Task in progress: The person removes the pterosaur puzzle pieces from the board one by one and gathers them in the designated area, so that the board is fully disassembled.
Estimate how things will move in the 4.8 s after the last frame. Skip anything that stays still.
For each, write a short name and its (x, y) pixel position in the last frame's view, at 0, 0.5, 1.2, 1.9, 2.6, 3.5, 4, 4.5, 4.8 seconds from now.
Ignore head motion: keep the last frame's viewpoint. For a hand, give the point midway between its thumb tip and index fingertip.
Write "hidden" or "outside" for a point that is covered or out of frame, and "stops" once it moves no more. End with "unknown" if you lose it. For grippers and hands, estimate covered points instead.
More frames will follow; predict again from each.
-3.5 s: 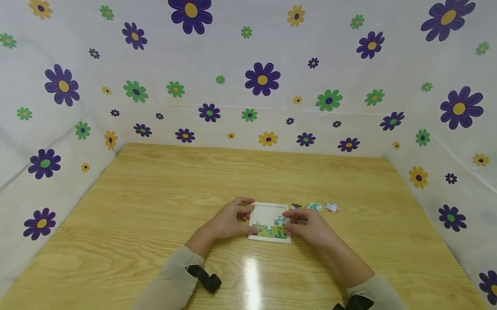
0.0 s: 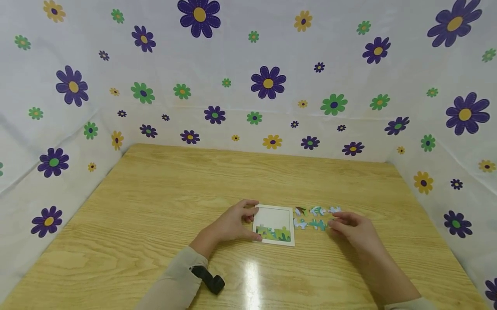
green puzzle piece with dark purple patch: (263, 232) (263, 232) (263, 232) (263, 232) (262, 231) (263, 231) (269, 228) (281, 228) (289, 230)
right hand: (328, 215) (318, 217) (299, 219) (270, 221) (263, 227) (267, 225) (274, 220) (285, 223) (292, 226)

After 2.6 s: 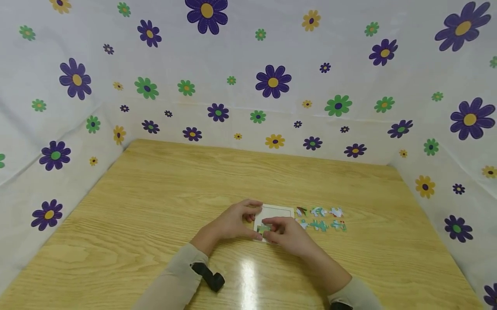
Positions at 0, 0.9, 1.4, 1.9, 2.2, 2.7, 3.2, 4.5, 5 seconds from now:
green puzzle piece with dark purple patch: (262, 230) (264, 231) (270, 227) (281, 228) (289, 230) (301, 239) (301, 240) hidden hidden
right hand: (264, 226) (268, 224) (275, 219) (286, 223) (293, 226) (304, 233) (303, 235) (283, 226) (277, 231)

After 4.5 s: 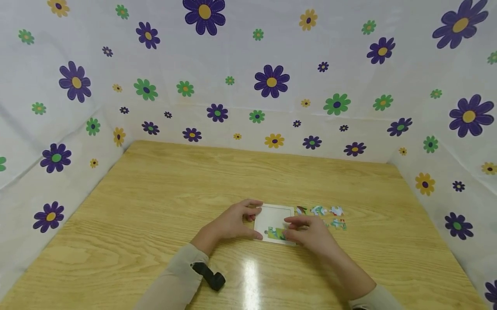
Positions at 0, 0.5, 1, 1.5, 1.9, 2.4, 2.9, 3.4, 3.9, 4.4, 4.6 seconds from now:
light green puzzle piece with blue patch: (273, 233) (273, 233) (274, 233) (275, 232) (288, 234) (310, 237) (317, 238) stops
right hand: (283, 225) (278, 230) (277, 230) (280, 228) (293, 229) (314, 230) (320, 232) (322, 235) (322, 238) (321, 234) (319, 234)

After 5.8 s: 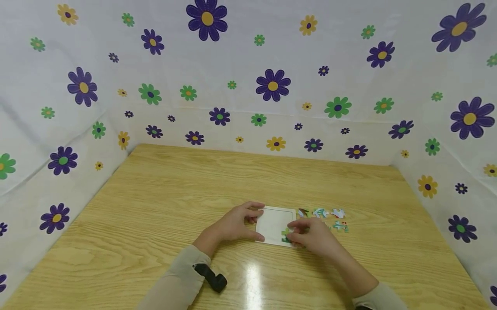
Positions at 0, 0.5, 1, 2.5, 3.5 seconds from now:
green puzzle piece with dark leaves: (287, 236) (287, 236) (292, 235) (330, 241) (341, 244)
right hand: (287, 230) (287, 230) (292, 228) (333, 235) (341, 240)

